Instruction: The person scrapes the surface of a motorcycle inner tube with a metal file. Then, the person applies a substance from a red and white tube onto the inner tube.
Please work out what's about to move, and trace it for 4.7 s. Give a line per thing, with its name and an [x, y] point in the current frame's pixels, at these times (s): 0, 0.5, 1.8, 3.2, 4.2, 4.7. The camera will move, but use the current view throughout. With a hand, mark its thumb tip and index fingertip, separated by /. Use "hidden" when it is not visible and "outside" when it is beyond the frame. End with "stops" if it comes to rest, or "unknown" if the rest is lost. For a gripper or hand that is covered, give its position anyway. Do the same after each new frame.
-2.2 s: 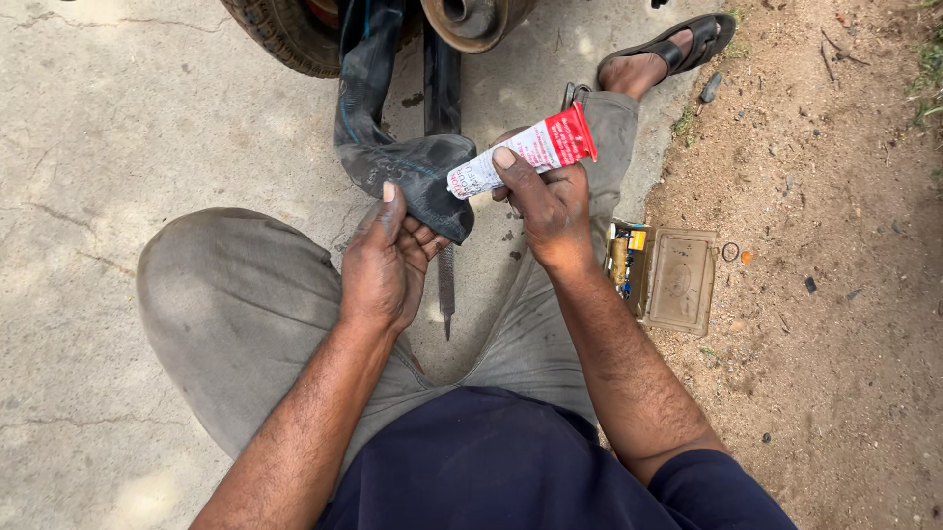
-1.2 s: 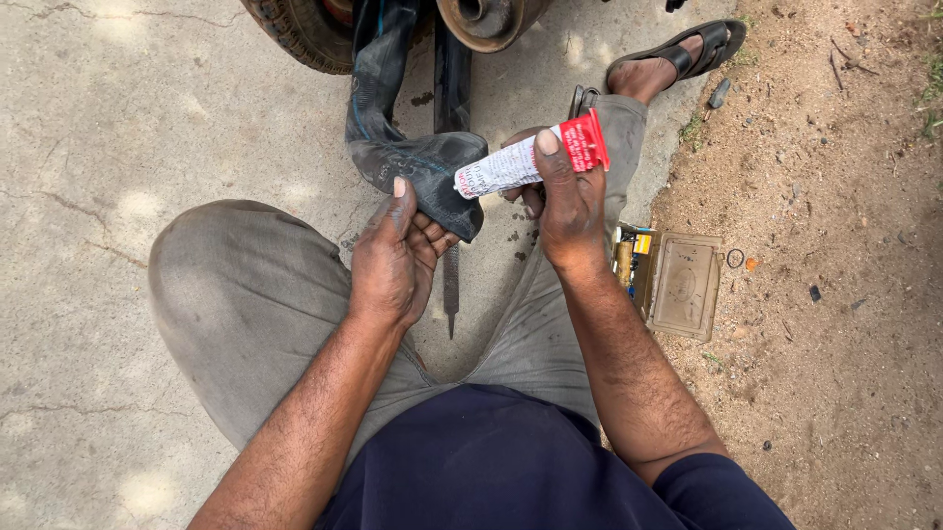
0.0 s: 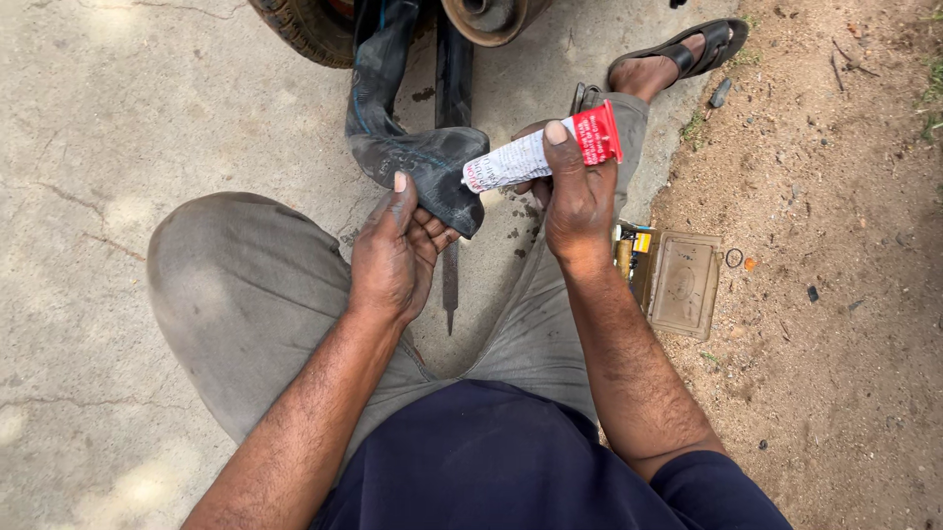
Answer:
red and white glue tube: [541, 152] [530, 161] [543, 146] [437, 246] [456, 252] [453, 249]
left hand: [398, 171]/[440, 188] [395, 178]/[441, 188] [397, 174]/[443, 185] [472, 247]/[450, 206] [480, 262]/[452, 217] [478, 263]/[454, 210]
right hand: [555, 129]/[521, 150] [543, 138]/[507, 160] [574, 118]/[531, 133] [524, 257]/[517, 253] [466, 265]/[457, 245] [468, 272]/[453, 253]

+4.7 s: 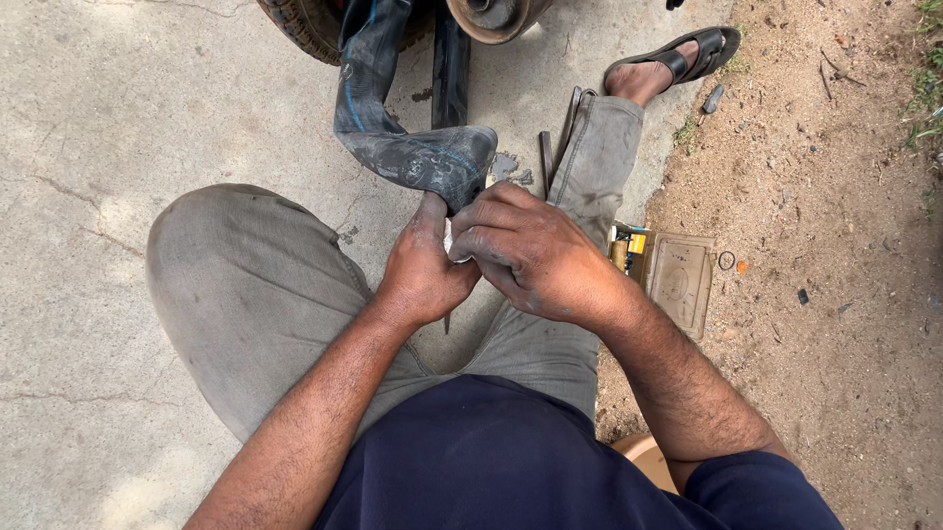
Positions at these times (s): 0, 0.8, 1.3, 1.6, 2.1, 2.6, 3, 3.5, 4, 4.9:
red and white glue tube: [452, 244] [457, 243] [456, 246] [476, 249] [615, 188] [541, 212] [540, 207] [537, 201] [535, 203] [548, 195]
left hand: [477, 259]/[453, 207] [479, 260]/[457, 207] [475, 256]/[454, 209] [504, 270]/[452, 192] [371, 170]/[403, 166] [403, 176]/[438, 188] [422, 187]/[456, 195] [422, 183]/[457, 195] [426, 180]/[451, 203] [421, 187]/[453, 203]
right hand: [468, 266]/[454, 246] [456, 255]/[481, 234] [442, 257]/[470, 230] [495, 255]/[514, 240] [577, 252]/[571, 209] [511, 216]/[513, 189] [506, 211]/[511, 184] stops

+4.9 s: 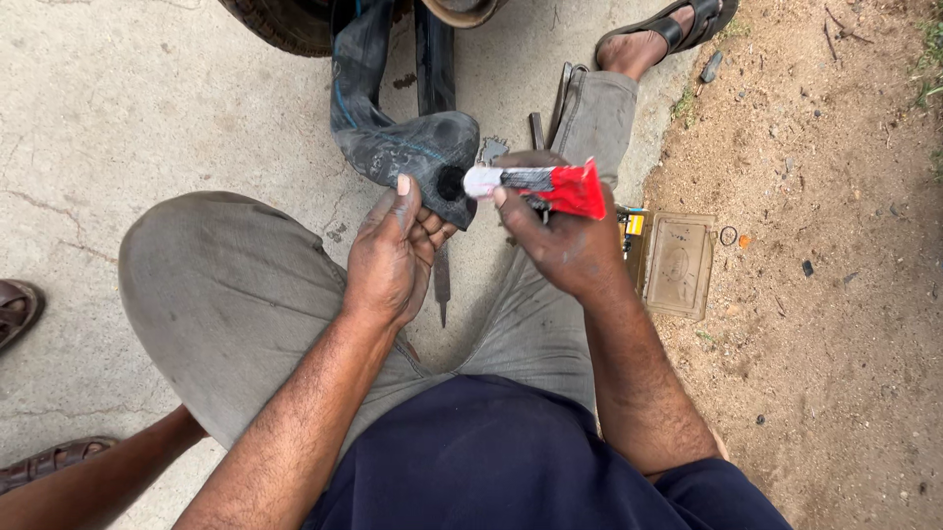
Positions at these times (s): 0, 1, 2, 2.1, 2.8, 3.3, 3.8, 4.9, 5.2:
red and white glue tube: [535, 184] [534, 186] [522, 184] [525, 182] [539, 183] [529, 192] [518, 192] [522, 166] [523, 170]
left hand: [401, 182]/[437, 197] [404, 178]/[436, 198] [409, 180]/[442, 201] [408, 180]/[440, 201] [404, 170]/[437, 196] [405, 176]/[434, 202] [397, 180]/[437, 191] [385, 178]/[443, 181] [373, 176]/[436, 185]
right hand: [492, 201]/[494, 174] [490, 195]/[497, 166] [484, 195]/[490, 164] [488, 193]/[492, 162] [497, 198]/[503, 171] [488, 203]/[494, 172] [487, 198]/[492, 167] [484, 182]/[490, 163] [487, 184]/[494, 160]

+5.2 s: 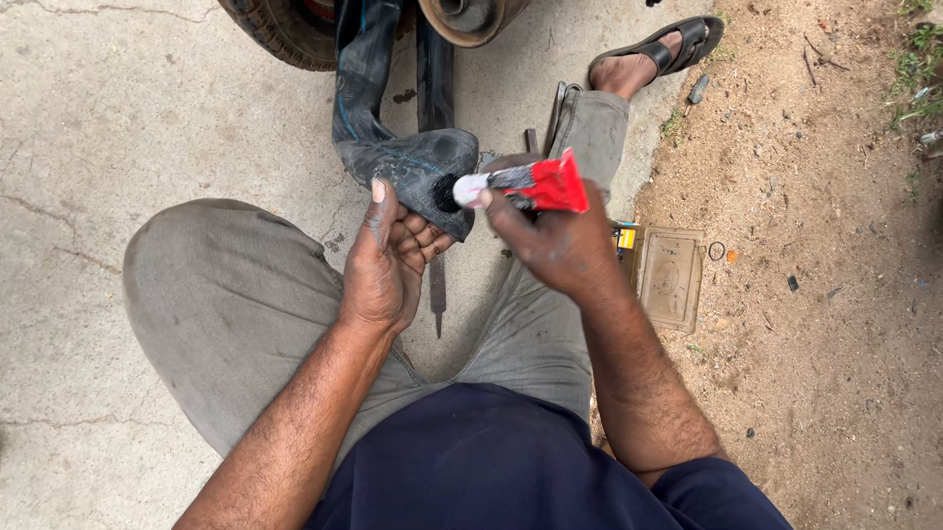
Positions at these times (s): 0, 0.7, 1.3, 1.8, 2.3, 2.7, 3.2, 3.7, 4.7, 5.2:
red and white glue tube: [520, 184] [511, 195] [517, 184] [524, 184] [532, 188] [517, 202] [530, 186] [511, 194] [521, 174] [537, 173]
left hand: [373, 187]/[434, 197] [365, 188]/[437, 191] [368, 189]/[436, 196] [368, 190]/[443, 199] [360, 189]/[430, 199] [358, 190]/[421, 213] [356, 188]/[431, 200] [363, 191]/[436, 200] [364, 192]/[430, 210] [360, 198]/[428, 213]

